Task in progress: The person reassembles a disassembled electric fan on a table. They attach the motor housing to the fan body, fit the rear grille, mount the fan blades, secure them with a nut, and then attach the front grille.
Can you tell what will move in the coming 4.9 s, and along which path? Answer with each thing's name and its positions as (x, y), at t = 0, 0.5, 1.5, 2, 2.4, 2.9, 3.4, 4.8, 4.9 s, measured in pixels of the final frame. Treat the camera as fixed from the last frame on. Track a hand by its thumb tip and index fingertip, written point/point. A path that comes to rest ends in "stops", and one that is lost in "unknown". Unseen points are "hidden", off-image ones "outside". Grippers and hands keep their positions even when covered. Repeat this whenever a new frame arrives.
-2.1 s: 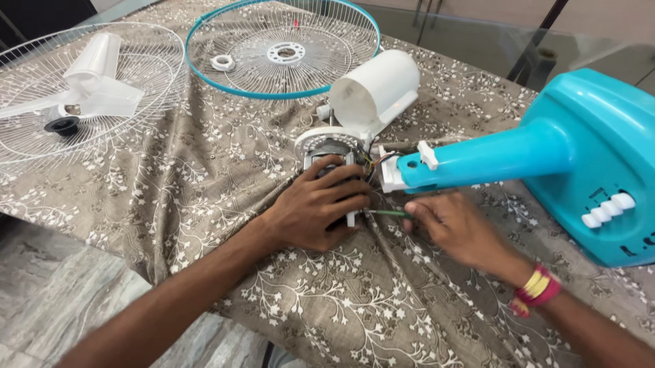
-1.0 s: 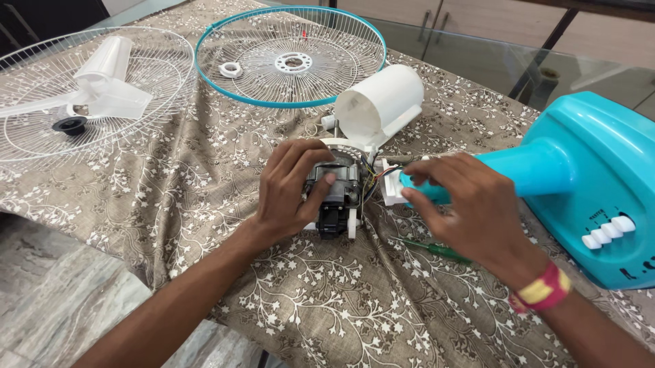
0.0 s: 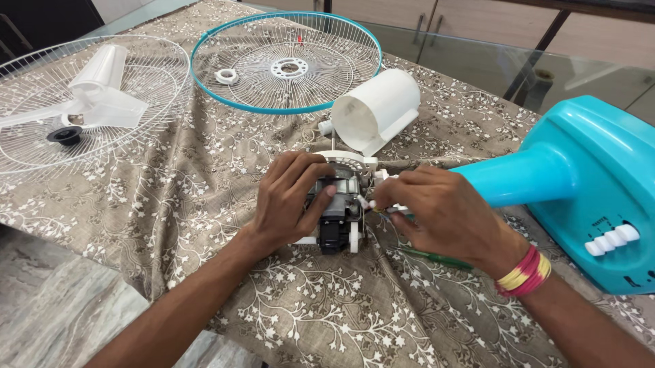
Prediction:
turquoise fan body with motor: (522, 176) (525, 179) (524, 176) (531, 173) (534, 175) (539, 154) (566, 148) (575, 140) (578, 139)
left hand: (333, 186)/(329, 174) (341, 196)/(332, 169) (340, 192)/(332, 170) (339, 192)/(331, 172) (341, 193)/(333, 172) (332, 184)/(323, 149) (343, 233)/(359, 153) (386, 192)/(373, 154) (386, 187)/(373, 150)
right hand: (398, 218)/(388, 204) (396, 222)/(380, 185) (401, 226)/(387, 169) (434, 228)/(424, 168) (450, 214)/(432, 174) (460, 200)/(436, 163) (470, 164)/(466, 158) (460, 176)/(477, 131) (461, 174)/(477, 131)

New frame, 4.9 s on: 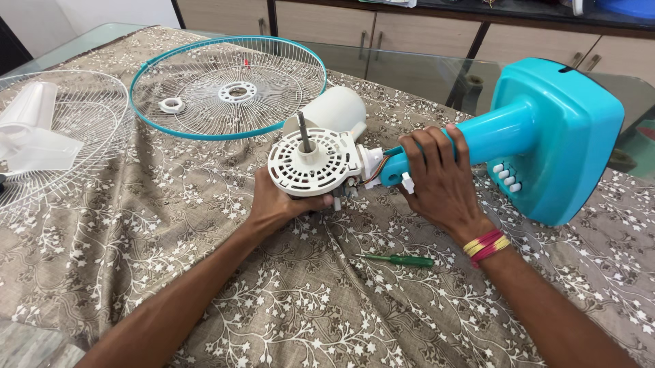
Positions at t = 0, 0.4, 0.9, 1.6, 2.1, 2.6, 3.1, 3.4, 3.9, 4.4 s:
turquoise fan body with motor: (488, 135) (488, 138) (482, 127) (489, 134) (484, 131) (485, 132) (486, 135) (482, 132) (471, 134) (500, 108)
left hand: (329, 200)/(316, 165) (328, 197)/(309, 162) (313, 188)/(297, 151) (311, 192)/(293, 150) (313, 198)/(299, 157) (317, 204)/(306, 159) (319, 206)/(309, 160) (301, 203)/(300, 151) (307, 196)/(302, 170) (336, 132)/(330, 96)
right hand: (399, 178)/(403, 138) (398, 176)/(400, 140) (404, 182)/(392, 127) (400, 179)/(400, 133) (403, 180)/(395, 137) (405, 181)/(396, 137) (406, 184)/(395, 140) (405, 182)/(389, 129) (374, 219)/(353, 143) (359, 166)/(383, 78)

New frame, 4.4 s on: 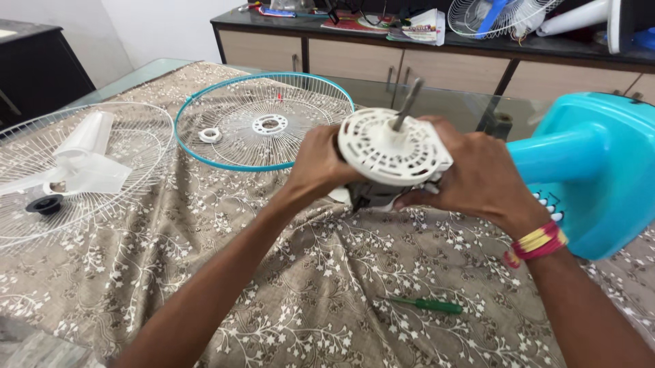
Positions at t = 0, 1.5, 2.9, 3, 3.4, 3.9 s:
turquoise fan body with motor: (542, 159) (614, 152) (558, 151) (556, 150) (552, 149) (533, 152)
white plastic motor cover: (341, 192) (372, 191) (376, 187) (376, 186) (389, 189) (387, 200)
left hand: (371, 172)/(366, 136) (357, 127)/(358, 140) (364, 222)/(353, 152) (365, 221)/(353, 146) (383, 229)/(362, 154) (387, 234)/(364, 165)
right hand: (394, 207)/(420, 123) (451, 146)/(501, 67) (420, 184)/(439, 111) (424, 187)/(439, 111) (439, 175)/(447, 119) (420, 185)/(422, 134)

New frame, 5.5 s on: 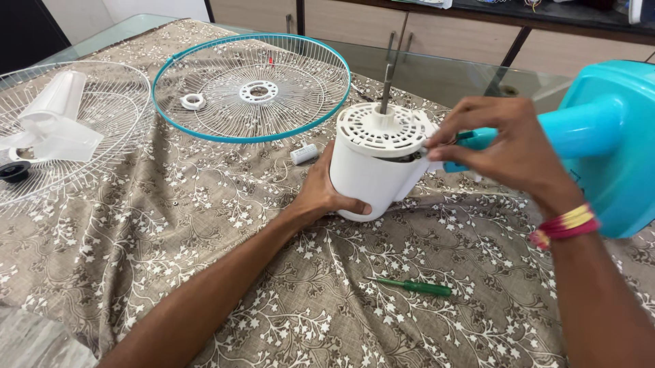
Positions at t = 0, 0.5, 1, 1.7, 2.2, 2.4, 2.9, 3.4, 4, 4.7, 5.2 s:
turquoise fan body with motor: (568, 130) (551, 120) (553, 115) (575, 138) (584, 133) (591, 131) (606, 127) (603, 129) (571, 145) (590, 142) (604, 133)
white plastic motor cover: (376, 176) (374, 172) (371, 166) (355, 149) (355, 143) (358, 148) (356, 144) (357, 137) (354, 142) (383, 120) (394, 104)
left hand: (364, 209)/(349, 137) (366, 204)/(348, 140) (360, 197)/(350, 139) (329, 157)/(333, 145) (334, 164)/(326, 122) (334, 166)/(333, 132) (332, 161)/(326, 119) (326, 148)/(326, 126) (321, 143)/(325, 150) (355, 190)/(334, 87) (354, 182)/(335, 95)
right hand: (434, 160)/(432, 142) (428, 134)/(451, 120) (440, 168)/(447, 103) (432, 166)/(440, 115) (430, 154)/(449, 103) (438, 150)/(455, 105) (441, 138)/(464, 87) (438, 145)/(459, 96) (432, 163)/(443, 113) (455, 158)/(465, 98) (465, 145)/(497, 96)

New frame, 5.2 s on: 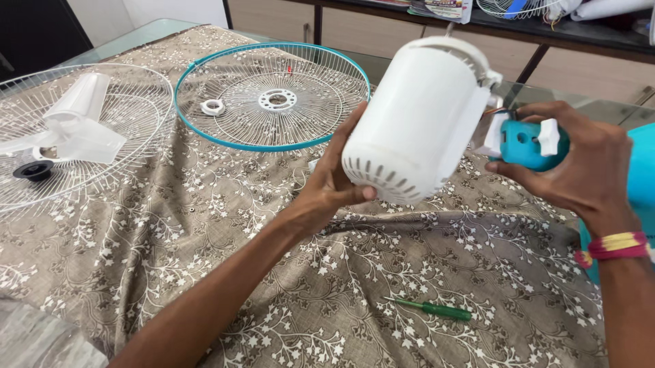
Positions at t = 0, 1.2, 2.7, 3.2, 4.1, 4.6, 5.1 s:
turquoise fan body with motor: (637, 169) (609, 175) (607, 160) (584, 160) (566, 163) (559, 164) (561, 168)
white plastic motor cover: (418, 125) (373, 131) (390, 166) (384, 186) (372, 195) (376, 196) (372, 202)
left hand: (374, 202)/(357, 111) (348, 147)/(338, 143) (377, 210)/(350, 148) (378, 213)/(352, 146) (356, 168)/(354, 114) (374, 203)/(359, 132) (385, 197)/(344, 111)
right hand: (485, 168)/(522, 120) (446, 169)/(476, 125) (466, 162)/(488, 121) (459, 188)/(461, 144) (414, 212)/(440, 143) (413, 203)/(428, 130) (407, 205)/(402, 154)

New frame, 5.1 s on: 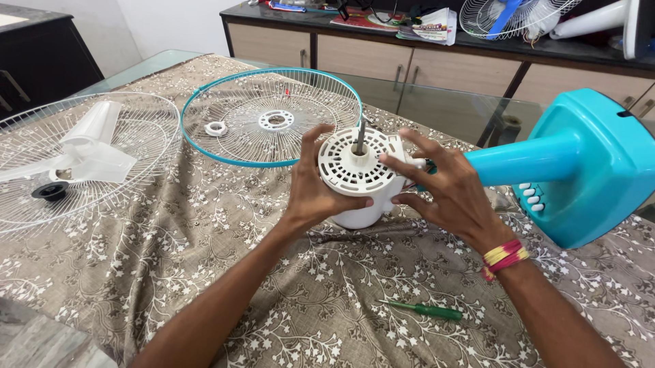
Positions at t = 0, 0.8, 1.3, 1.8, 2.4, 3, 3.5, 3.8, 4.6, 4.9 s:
turquoise fan body with motor: (517, 164) (508, 164) (527, 163) (523, 148) (521, 150) (519, 152) (511, 156) (515, 157) (506, 156) (504, 160)
left hand: (371, 199)/(331, 126) (338, 159)/(341, 146) (352, 140)/(354, 152) (369, 127)/(365, 145) (365, 130)/(363, 152) (364, 134)/(354, 157) (330, 151)/(333, 136) (335, 188)/(332, 151) (342, 222)/(334, 155) (345, 225)/(339, 160)
right hand: (392, 205)/(382, 159) (385, 207)/(408, 149) (393, 165)/(389, 158) (390, 146)/(386, 153) (385, 148)/(387, 149) (383, 151)/(390, 168) (386, 151)/(388, 135) (395, 210)/(386, 143) (378, 212)/(378, 142) (381, 219)/(384, 133)

